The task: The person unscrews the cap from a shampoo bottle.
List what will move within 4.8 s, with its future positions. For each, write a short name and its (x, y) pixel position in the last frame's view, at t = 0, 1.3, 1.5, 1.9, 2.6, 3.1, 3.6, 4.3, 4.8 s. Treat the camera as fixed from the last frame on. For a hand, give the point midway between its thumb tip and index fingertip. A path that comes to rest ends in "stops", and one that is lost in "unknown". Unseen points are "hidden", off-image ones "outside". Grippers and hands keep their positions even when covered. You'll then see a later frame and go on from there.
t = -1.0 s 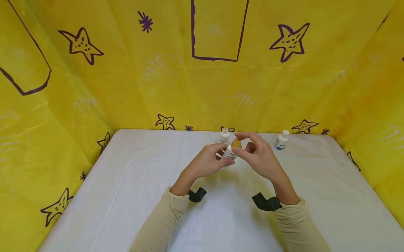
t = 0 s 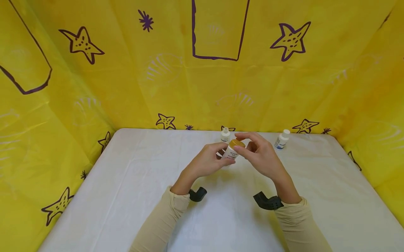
yellow oval cap: (237, 144) (239, 145) (237, 145) (238, 144) (238, 145) (240, 145) (239, 145) (238, 145) (244, 137)
right hand: (233, 144) (234, 147) (234, 145) (234, 145) (235, 144) (236, 147) (235, 146) (235, 146) (243, 140)

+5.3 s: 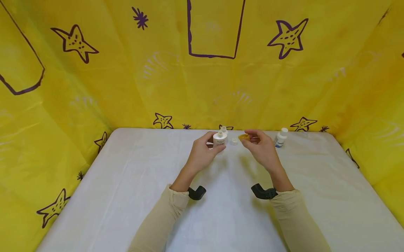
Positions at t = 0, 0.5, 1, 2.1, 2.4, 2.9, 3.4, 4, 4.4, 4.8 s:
yellow oval cap: (244, 137) (237, 143) (232, 149) (232, 153) stops
left hand: (222, 141) (221, 140) (220, 141) (219, 140) (218, 135) (239, 126) (265, 127) (272, 131) (281, 132) (285, 138)
right hand: (242, 136) (235, 144) (231, 149) (234, 153) (247, 149) (272, 145) (290, 135) (290, 130) (289, 130) (288, 128)

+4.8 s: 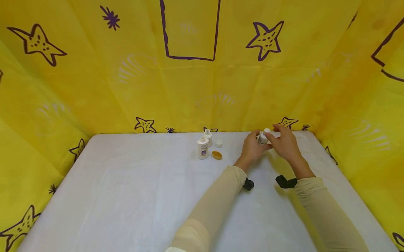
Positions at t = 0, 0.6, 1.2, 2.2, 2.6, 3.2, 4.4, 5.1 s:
white round bottle with blue label: (263, 138) (263, 139) (260, 138) (247, 140) (240, 143) (230, 148) (219, 151) (216, 153)
white round cap: (266, 131) (266, 134) (264, 131) (251, 131) (245, 133) (234, 136) (225, 140) (224, 143)
left hand: (267, 138) (266, 140) (263, 139) (252, 141) (247, 145) (237, 148) (227, 152) (224, 156)
right hand: (269, 129) (266, 133) (263, 131) (250, 129) (244, 132) (232, 135) (223, 141) (222, 145)

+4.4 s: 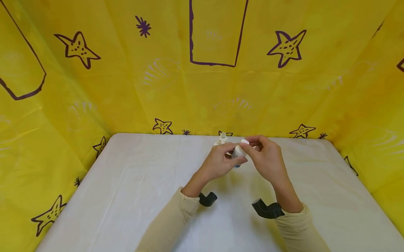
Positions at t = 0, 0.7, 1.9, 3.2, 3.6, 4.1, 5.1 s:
left hand: (245, 155) (243, 158) (238, 162) (238, 159) (241, 162) stops
right hand: (242, 143) (241, 148) (235, 150) stops

